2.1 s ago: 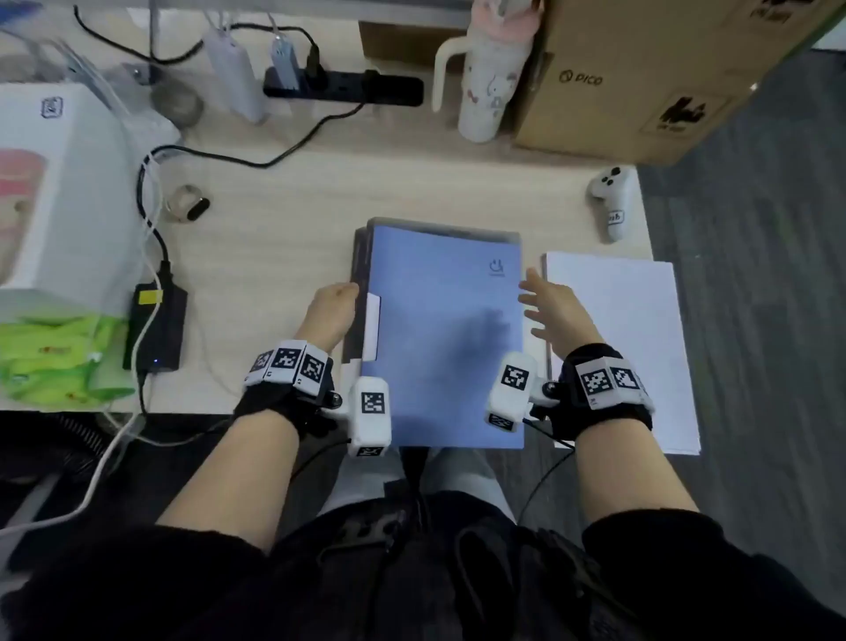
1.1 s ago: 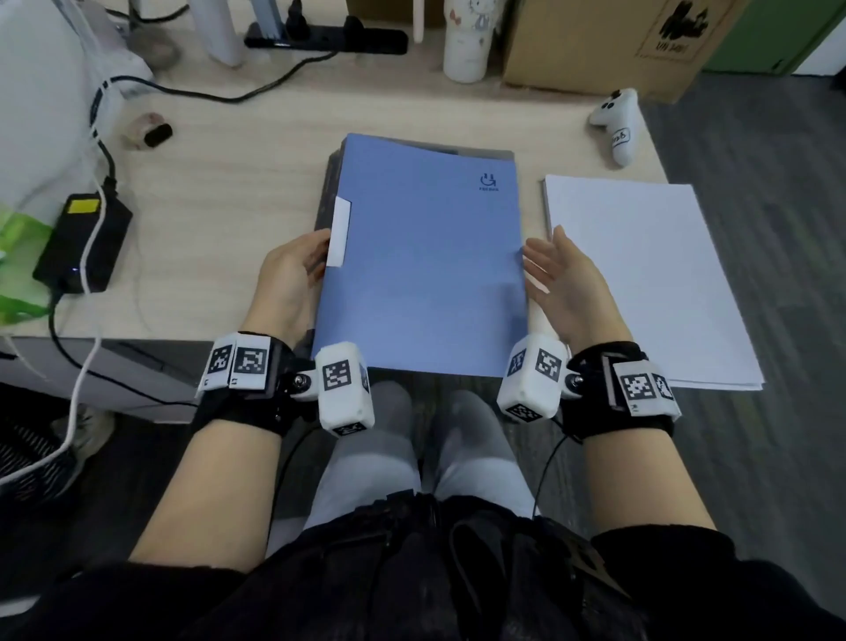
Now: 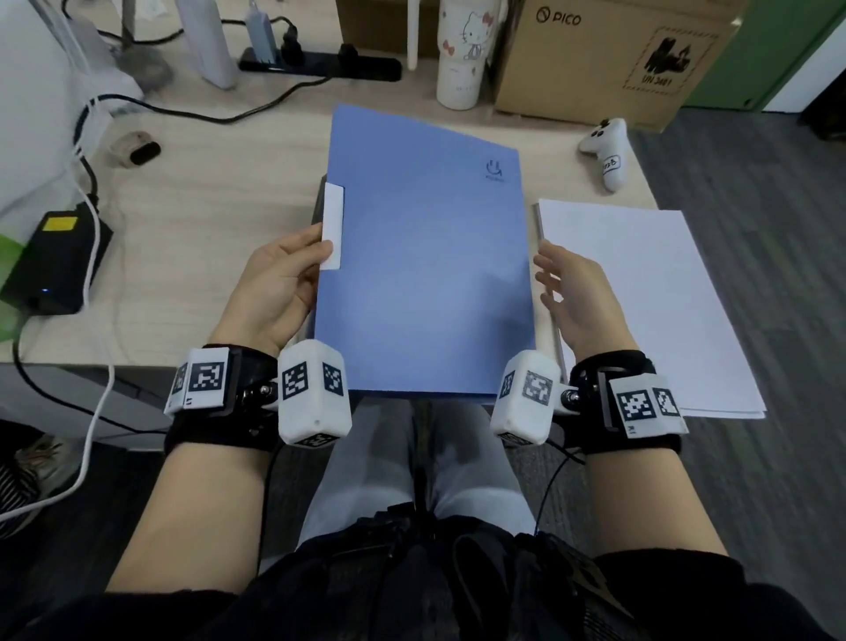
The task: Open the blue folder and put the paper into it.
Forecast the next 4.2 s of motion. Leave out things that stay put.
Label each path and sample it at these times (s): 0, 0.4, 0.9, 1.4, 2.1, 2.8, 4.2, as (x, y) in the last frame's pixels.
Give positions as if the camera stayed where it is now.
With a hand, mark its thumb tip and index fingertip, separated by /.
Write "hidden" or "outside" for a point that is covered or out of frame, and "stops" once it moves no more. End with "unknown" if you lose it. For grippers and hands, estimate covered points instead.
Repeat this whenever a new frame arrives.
blue folder with white tab: (426, 258) (438, 250) (445, 234) (462, 246) (463, 261) (474, 246) (380, 246)
left hand: (330, 246)/(341, 227) (338, 258)/(336, 233) (313, 246)/(328, 213) (267, 173)/(267, 177) (373, 260)/(392, 235) (389, 253)/(394, 250) (124, 258)/(134, 238)
right hand: (536, 245)/(527, 251) (532, 257)/(537, 233) (540, 256)/(554, 225) (556, 260)/(569, 229) (550, 257)/(552, 242) (559, 235)/(554, 189) (283, 309)/(309, 238)

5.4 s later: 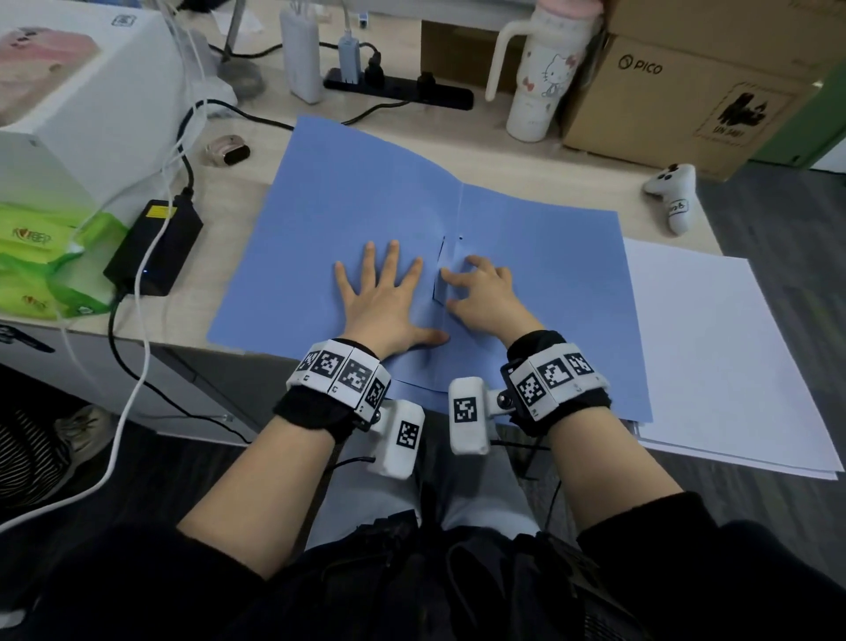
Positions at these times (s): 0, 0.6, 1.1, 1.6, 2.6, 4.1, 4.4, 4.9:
blue folder with white tab: (447, 275) (432, 263) (408, 268) stops
sheaf of white paper: (720, 350) (720, 350) (720, 350) (718, 348) (723, 337) (738, 319) (747, 333) (819, 193)
left hand: (451, 334)/(418, 254) (560, 329)/(545, 275) (684, 364)/(684, 339) (668, 364)/(676, 345) (700, 346)/(701, 324) (747, 324)/(729, 341) (720, 296)/(730, 328) (671, 190)/(667, 190)
right hand: (455, 299)/(440, 271) (602, 278)/(595, 265) (726, 374)/(796, 371) (780, 382)/(813, 351) (811, 377)/(815, 356) (714, 370)/(752, 347) (805, 385)/(800, 373) outside

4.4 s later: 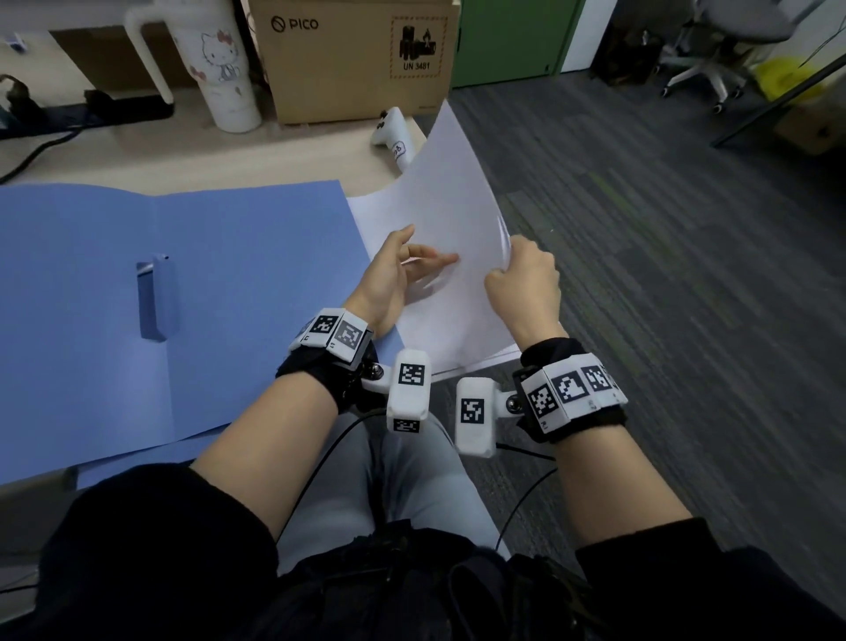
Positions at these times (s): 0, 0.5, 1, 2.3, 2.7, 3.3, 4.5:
blue folder with white tab: (165, 311) (165, 311) (165, 311) (181, 308) (189, 316) (196, 316) (206, 300)
sheaf of white paper: (443, 251) (383, 113) (260, 156) (273, 264) (265, 284) (261, 282) (249, 300)
left hand: (416, 227)/(431, 252) (293, 147)/(308, 147) (200, 218)/(185, 207) (126, 306)/(154, 273) (138, 335)/(163, 293) (140, 341)/(175, 300) (25, 371)/outside
right hand: (505, 275)/(504, 265) (486, 202)/(490, 154) (324, 248)/(333, 232) (326, 272)/(346, 270) (314, 294)/(342, 286) (316, 289)/(337, 281) (170, 359)/(176, 361)

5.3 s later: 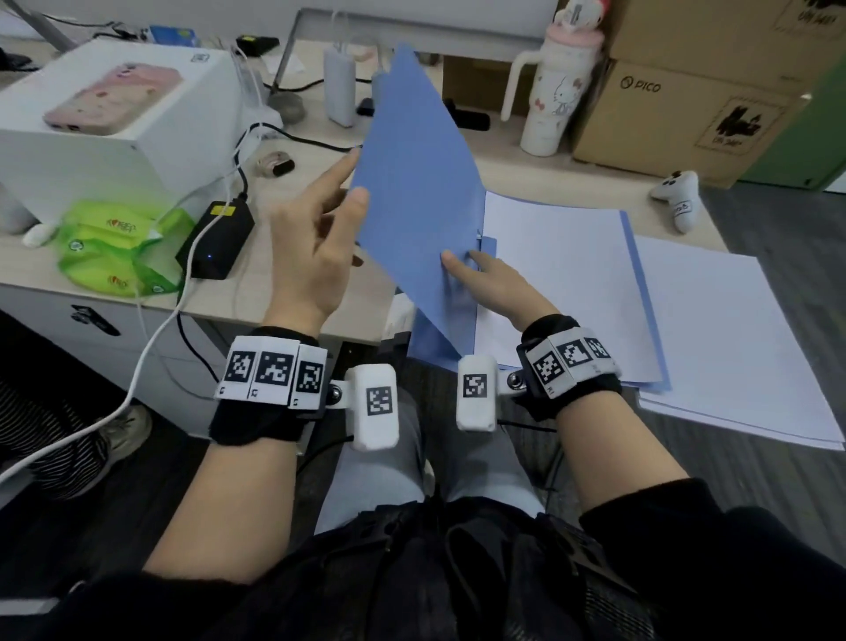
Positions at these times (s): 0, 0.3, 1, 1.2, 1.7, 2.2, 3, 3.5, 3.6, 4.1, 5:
blue folder with white tab: (463, 244) (505, 235) (588, 274) (580, 282) (566, 288) (575, 271) (566, 260) (575, 261) (578, 265) (575, 242) (518, 242)
left hand: (357, 180)/(358, 139) (535, 221)/(508, 186) (539, 282)/(538, 274) (514, 282)/(505, 268) (501, 279)/(479, 262) (494, 259)/(484, 238) (452, 197)/(459, 196) (464, 200)/(470, 206) (462, 203)/(468, 216) (476, 207)/(478, 202) (418, 258)/(428, 242)
right hand: (442, 249)/(461, 252) (502, 208)/(479, 215) (690, 276)/(678, 254) (689, 315)/(673, 289) (646, 315)/(634, 313) (629, 279)/(632, 273) (624, 263)/(628, 246) (639, 268)/(644, 253) (640, 270)/(643, 255) (633, 257)/(640, 243) (584, 240)/(603, 222)

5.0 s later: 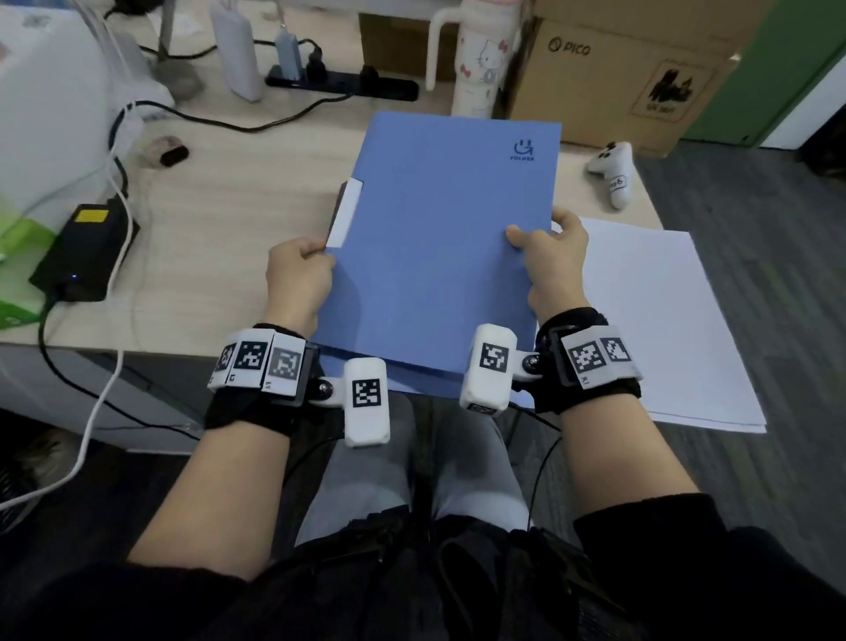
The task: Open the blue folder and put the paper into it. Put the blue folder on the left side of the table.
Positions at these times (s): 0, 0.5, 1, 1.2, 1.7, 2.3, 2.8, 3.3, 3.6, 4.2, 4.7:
blue folder with white tab: (440, 238) (310, 203) (267, 174) (269, 179) (262, 176) stops
blue folder with white tab: (416, 379) (416, 379) (416, 379) (416, 379) (416, 379) (416, 379) (416, 379) (444, 284) (459, 287) (471, 272) (491, 249)
left hand: (328, 263)/(341, 243) (200, 217)/(216, 201) (164, 186)/(182, 178) (169, 188)/(188, 188) (174, 182)/(177, 191) (260, 154)/(272, 156) (348, 240)/(344, 235) (354, 273)/(368, 255) (379, 274)/(394, 237) (392, 240)/(380, 219) (397, 222)/(392, 204)
right hand: (509, 233)/(529, 211) (374, 193)/(369, 170) (297, 155)/(316, 154) (312, 162)/(329, 158) (307, 160)/(320, 159) (318, 156)/(317, 153) (417, 222)/(416, 210) (489, 281)/(513, 255) (511, 278)/(537, 256) (538, 261)/(576, 237) (581, 238)/(586, 212)

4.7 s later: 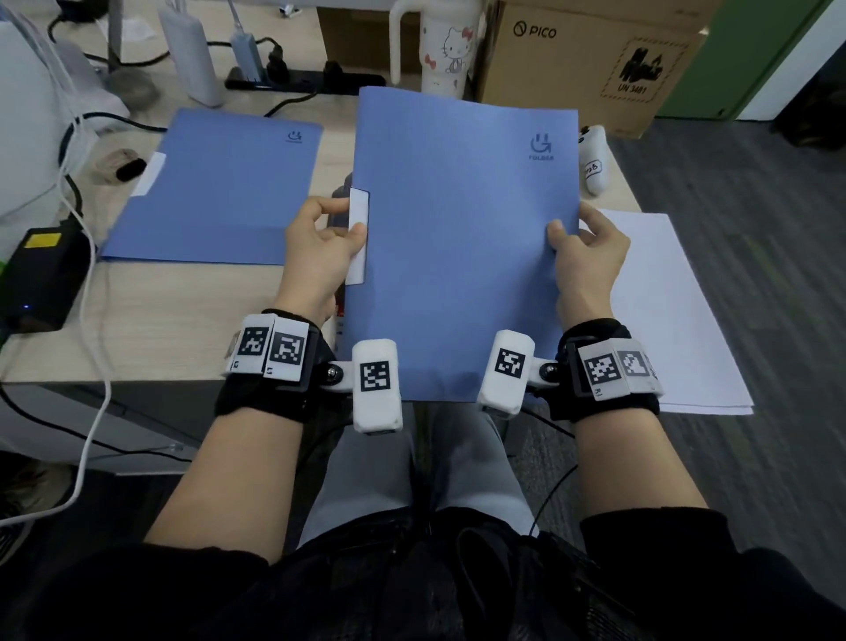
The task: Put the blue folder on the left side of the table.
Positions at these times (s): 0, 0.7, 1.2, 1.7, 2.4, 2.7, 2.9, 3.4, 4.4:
blue folder with white tab: (460, 248) (470, 261) (498, 249) (510, 272) (528, 263) (491, 249) (462, 270) (410, 267) (422, 266)
left hand: (362, 226)/(354, 208) (307, 181)/(282, 181) (407, 244)/(426, 237) (421, 265)/(435, 250) (452, 268)/(459, 272) (435, 250)/(455, 274) (388, 219)/(426, 240) (189, 203)/(249, 205) (383, 282)/(382, 225)
right hand: (553, 229)/(556, 202) (562, 235)/(573, 205) (599, 234)/(607, 204) (596, 287)/(587, 277) (618, 197)/(598, 190) (520, 171)/(516, 129) (424, 178)/(435, 134) (301, 256)/(356, 199) (395, 234)/(408, 225)

